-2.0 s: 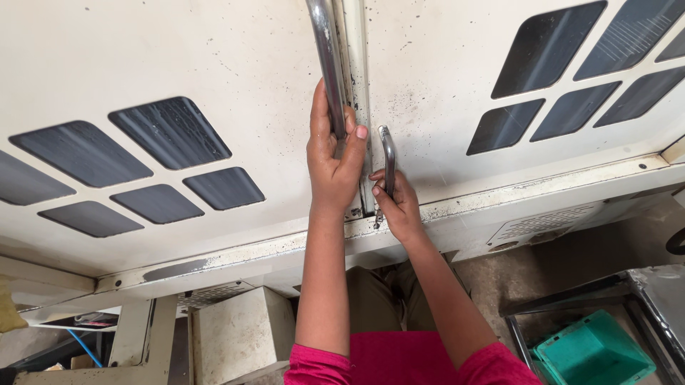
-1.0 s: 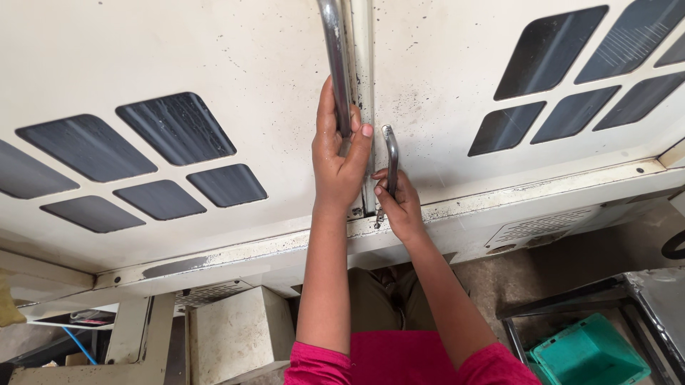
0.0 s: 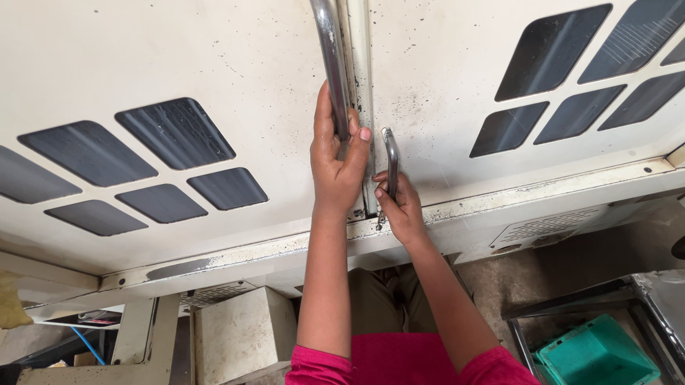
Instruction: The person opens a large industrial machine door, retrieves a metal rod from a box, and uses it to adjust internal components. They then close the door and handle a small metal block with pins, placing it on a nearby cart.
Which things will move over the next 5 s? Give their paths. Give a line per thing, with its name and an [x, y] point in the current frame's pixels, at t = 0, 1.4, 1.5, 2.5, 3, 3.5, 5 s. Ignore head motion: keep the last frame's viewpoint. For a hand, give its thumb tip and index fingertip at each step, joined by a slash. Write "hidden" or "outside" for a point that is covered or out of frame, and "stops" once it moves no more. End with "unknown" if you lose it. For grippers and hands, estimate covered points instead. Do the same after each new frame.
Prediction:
left hand: [368, 126]/[329, 80] [367, 132]/[329, 82] [367, 132]/[329, 81] [366, 132]/[328, 83] [365, 132]/[328, 80] [365, 128]/[327, 80] [376, 140]/[382, 132]

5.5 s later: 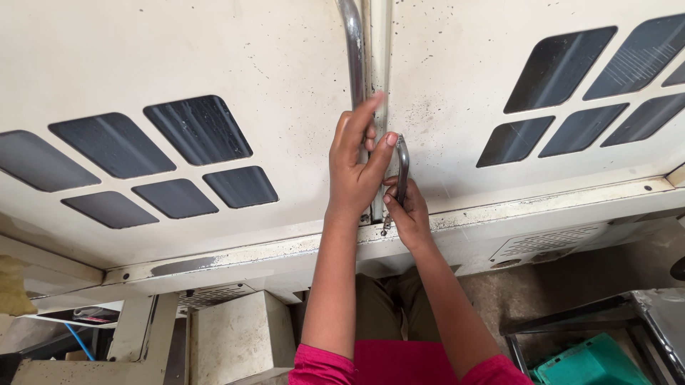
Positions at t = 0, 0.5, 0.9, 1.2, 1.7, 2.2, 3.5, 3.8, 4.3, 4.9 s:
left hand: [394, 137]/[381, 98] [390, 136]/[344, 84] stops

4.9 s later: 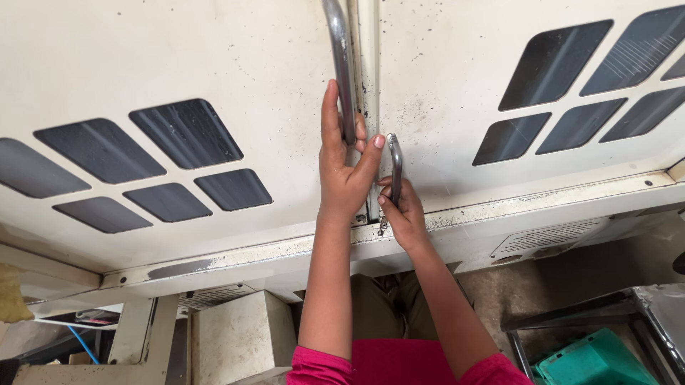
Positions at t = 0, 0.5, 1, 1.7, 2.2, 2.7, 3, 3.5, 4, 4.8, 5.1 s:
left hand: [382, 137]/[332, 85] [380, 139]/[330, 86] [379, 140]/[331, 85] [379, 139]/[331, 86] [379, 139]/[331, 86] [380, 139]/[330, 85] [380, 139]/[331, 85] [359, 121]/[341, 93] [372, 127]/[351, 94] [371, 138]/[338, 89] [366, 137]/[334, 91]

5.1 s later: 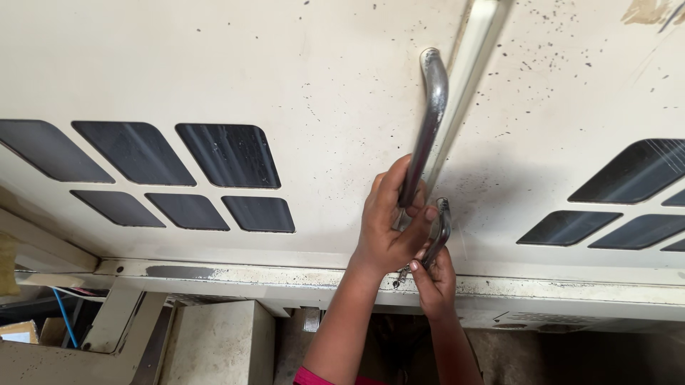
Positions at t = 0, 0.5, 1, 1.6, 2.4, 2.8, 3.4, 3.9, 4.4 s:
left hand: [431, 206]/[412, 155] [432, 208]/[413, 153] [434, 208]/[410, 156] [388, 199]/[412, 151] [408, 214]/[406, 149] [423, 208]/[411, 151] [415, 215]/[412, 151] [423, 215]/[413, 153] [428, 211]/[415, 157]

